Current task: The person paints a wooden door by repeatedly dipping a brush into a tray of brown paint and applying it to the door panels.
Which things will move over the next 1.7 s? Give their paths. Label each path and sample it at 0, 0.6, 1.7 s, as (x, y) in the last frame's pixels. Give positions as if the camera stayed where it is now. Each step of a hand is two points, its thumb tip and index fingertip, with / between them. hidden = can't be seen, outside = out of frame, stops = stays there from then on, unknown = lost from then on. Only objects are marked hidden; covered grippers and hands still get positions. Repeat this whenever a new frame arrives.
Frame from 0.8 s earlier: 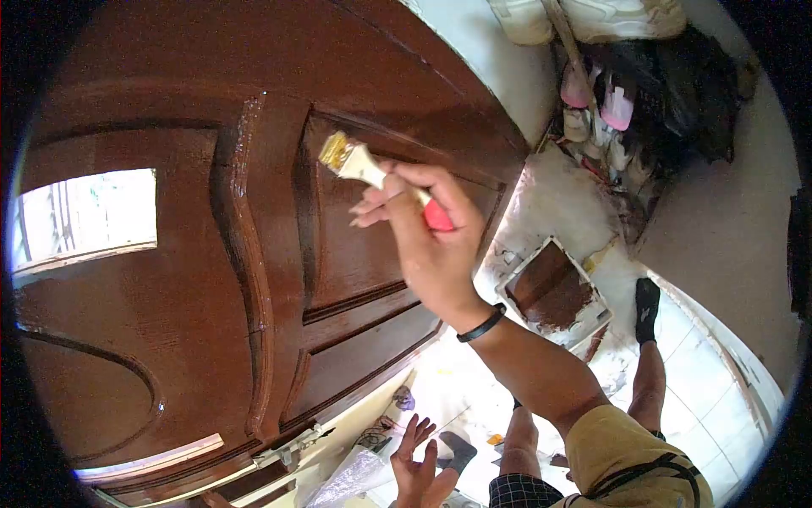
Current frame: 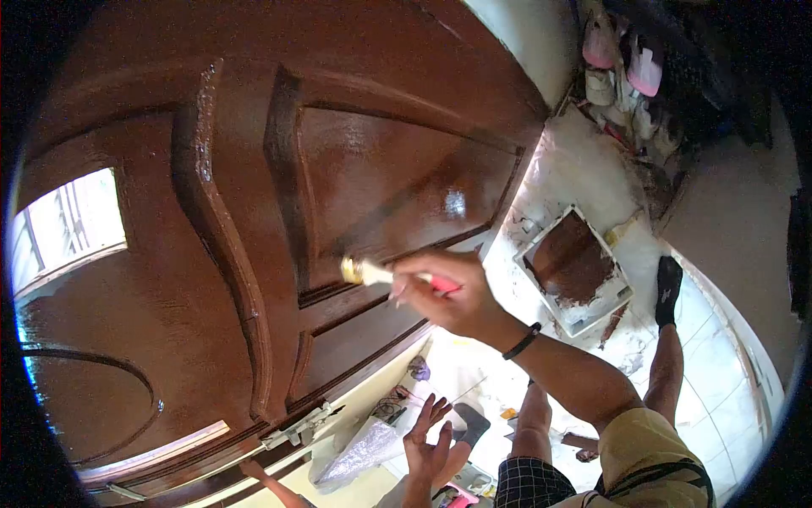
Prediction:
paintbrush with cream and red handle: (391, 276) (368, 322) (348, 179)
left hand: (447, 426)/(432, 395) (447, 429)/(433, 401) (429, 449)/(413, 429)
right hand: (399, 285)/(391, 278) (375, 331)/(372, 319) (357, 186)/(355, 172)

